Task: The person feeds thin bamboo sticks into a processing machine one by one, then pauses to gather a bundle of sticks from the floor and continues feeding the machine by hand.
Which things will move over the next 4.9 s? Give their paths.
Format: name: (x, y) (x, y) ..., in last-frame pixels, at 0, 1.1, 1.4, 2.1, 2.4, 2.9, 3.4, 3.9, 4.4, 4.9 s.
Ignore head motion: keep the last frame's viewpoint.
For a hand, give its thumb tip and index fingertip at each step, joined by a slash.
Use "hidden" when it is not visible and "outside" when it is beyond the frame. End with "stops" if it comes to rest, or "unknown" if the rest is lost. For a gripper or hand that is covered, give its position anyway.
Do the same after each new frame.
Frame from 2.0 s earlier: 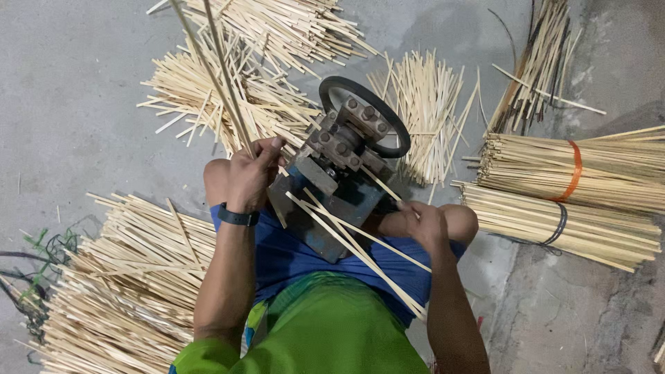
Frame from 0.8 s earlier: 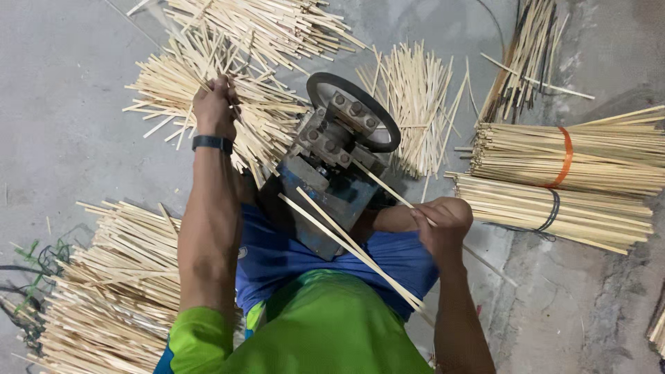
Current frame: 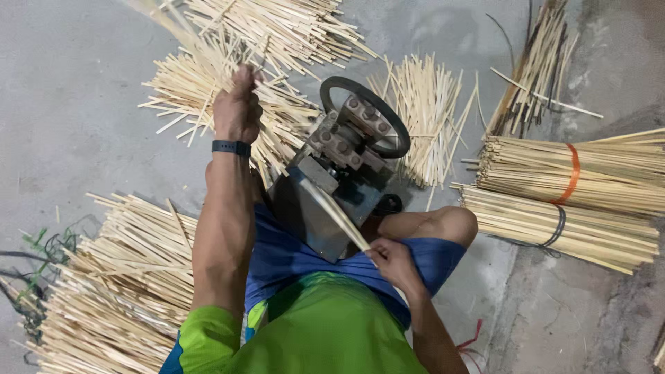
small handful of bamboo sticks: (199, 50) (252, 70) (217, 46) (203, 62) (211, 78) (248, 78) (241, 66) (174, 54) (186, 78) (450, 204)
thin bamboo stick: (359, 238) (384, 185) hidden hidden hidden hidden hidden hidden hidden hidden
thin bamboo stick: (361, 245) (361, 245) (361, 245) (367, 249) (440, 241) (450, 229) (306, 123) hidden hidden hidden
left hand: (243, 69)/(253, 75) (294, 98)/(294, 105) (256, 55)/(263, 66) (225, 68)/(236, 83) (244, 82)/(254, 94) (287, 101)/(290, 111) (289, 97)/(290, 105) (217, 58)/(238, 61) (217, 99)/(226, 109) (387, 251)/(390, 230)
right hand: (367, 254)/(368, 252) (403, 200)/(404, 197) (395, 209)/(397, 210) (369, 256)/(372, 253) (438, 245)/(435, 244) (426, 217)/(426, 215) (405, 209)/(407, 210) (386, 243)/(386, 240) (383, 242)/(382, 237) (411, 218)/(402, 220)

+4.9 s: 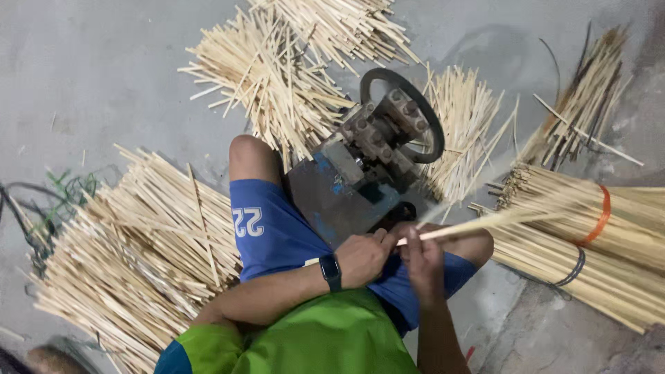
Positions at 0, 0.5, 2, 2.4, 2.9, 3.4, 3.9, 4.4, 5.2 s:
large bundle of bamboo sticks: hidden hidden (256, 195) (266, 177) (271, 181) (272, 178) (202, 101) (215, 115) (250, 134)
left hand: (386, 259)/(393, 239) (252, 186)/(251, 178) (271, 195)/(229, 207) (270, 171)/(238, 186) (269, 172)/(230, 190) (258, 169)/(249, 166) (202, 120)/(167, 107) (200, 113)/(149, 85) (226, 129)/(188, 107)
right hand: (415, 233)/(405, 232) (465, 215)/(461, 220) (240, 191)/(258, 184) (264, 179)/(269, 184) (251, 173)/(255, 174) (258, 172)/(264, 181) (185, 116)/(193, 113) (180, 126)/(167, 95) (237, 151)/(226, 137)

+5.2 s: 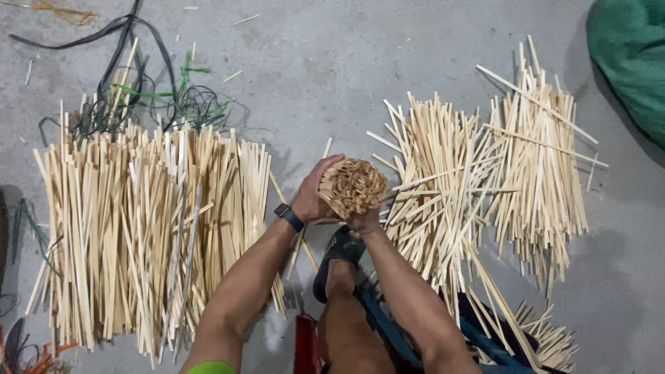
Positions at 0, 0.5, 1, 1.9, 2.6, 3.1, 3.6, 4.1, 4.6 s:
large bundle of bamboo sticks: (353, 189) (278, 166) (425, 327) outside outside stops
thin bamboo stick: hidden hidden hidden hidden (449, 173) (466, 168) outside outside (427, 324)
left hand: (351, 207)/(343, 157) (329, 177)/(330, 135) (356, 368)/(391, 350) outside (410, 201)/(413, 192) (440, 188)/(444, 176) outside (383, 342)/(384, 330) (447, 319)/(439, 311)
right hand: (333, 209)/(337, 188) (245, 266)/(270, 189) outside outside outside outside outside outside outside

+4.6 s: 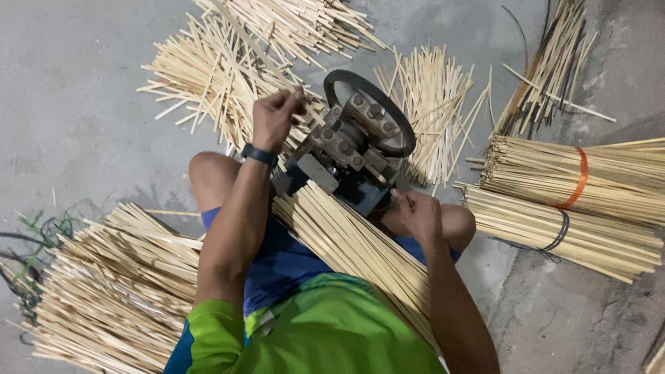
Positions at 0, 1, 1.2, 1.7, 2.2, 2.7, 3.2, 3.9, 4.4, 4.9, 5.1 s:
thin bamboo stick: hidden (438, 218) (392, 182) (281, 89) hidden hidden hidden hidden hidden hidden hidden
thin bamboo stick: hidden hidden hidden hidden (422, 200) (267, 46) (401, 177) (377, 166) (210, 50) (260, 139) (247, 167)
left hand: (298, 88)/(303, 95) (277, 113)/(277, 114) (283, 115)/(285, 115) (292, 86)/(293, 87) (291, 99)/(294, 100) (292, 64)/(296, 68) (393, 168)/(408, 161) (313, 90)/(311, 98) (255, 66)/(255, 83) (261, 128)/(264, 128) (244, 136)/(249, 140)
right hand: (393, 192)/(402, 199) (420, 202)/(423, 200) (407, 195)/(410, 193) (394, 224)/(395, 221) (409, 187)/(411, 188) (399, 191)/(404, 191) (412, 191)/(422, 178) (398, 185)/(401, 180) (384, 221)/(384, 218) (383, 222)/(387, 225) (381, 223)/(383, 224)

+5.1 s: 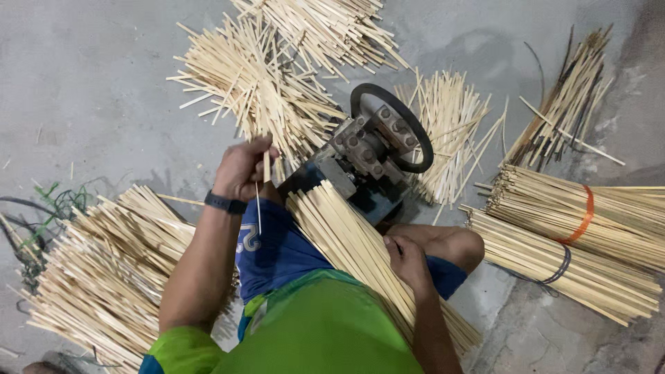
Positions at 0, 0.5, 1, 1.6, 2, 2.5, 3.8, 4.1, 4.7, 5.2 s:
thin bamboo stick: hidden hidden (327, 117) (277, 45) (242, 107) (248, 123) (405, 194) (435, 235) (390, 196) (308, 88)
thin bamboo stick: hidden hidden hidden hidden (409, 270) (429, 268) hidden (384, 149) (303, 81) (374, 162)
left hand: (267, 136)/(271, 140) (312, 101)/(310, 113) (317, 96)/(315, 101) (286, 63)/(292, 70) (250, 122)/(266, 128) (269, 145)/(275, 148) (372, 175)/(389, 164) (359, 137)/(378, 135) (335, 117)/(334, 119) (330, 95)/(345, 92)
right hand: (387, 239)/(388, 241) (390, 241)/(388, 241) (392, 257)/(392, 260) (394, 248)/(393, 251) (388, 259)/(390, 252) (414, 259)/(415, 254) (425, 224)/(441, 209) (444, 239)/(442, 237) (413, 224)/(411, 218) (412, 236)/(418, 226)

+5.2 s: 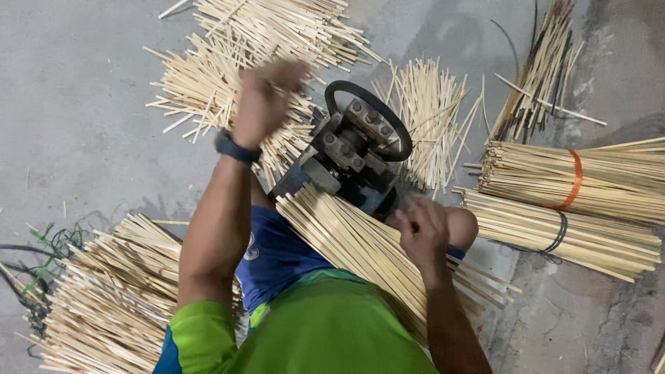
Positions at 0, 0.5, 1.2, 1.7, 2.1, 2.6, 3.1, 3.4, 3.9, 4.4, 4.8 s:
thin bamboo stick: (270, 78) (296, 142) (237, 89) (247, 88) (258, 83) (262, 72) (405, 186) (427, 205) (378, 177) hidden hidden
thin bamboo stick: (353, 144) (431, 209) hidden hidden hidden hidden hidden hidden hidden hidden hidden
thin bamboo stick: hidden hidden hidden (414, 232) (421, 215) (307, 112) (313, 108) (318, 104) (285, 69) (197, 37) (237, 73)
thin bamboo stick: hidden hidden hidden hidden hidden hidden hidden hidden hidden (411, 238) (438, 226)
left hand: (293, 81)/(308, 76) (301, 145)/(305, 138) (274, 128)/(273, 138) (283, 125)/(282, 134) (289, 117)/(288, 123) (295, 92)/(296, 97) (371, 158)/(377, 160) (327, 107)/(328, 103) (307, 107)/(305, 108) (222, 25)/(234, 24) (269, 84)/(269, 100)
right hand: (402, 210)/(406, 200) (443, 221)/(445, 216) (389, 219)/(393, 215) (403, 227)/(402, 224) (413, 207)/(412, 202) (396, 191)/(401, 197) (404, 190)/(416, 173) (439, 212)/(436, 209) (404, 199)/(406, 196) (394, 229)/(396, 224) (419, 212)/(419, 206)

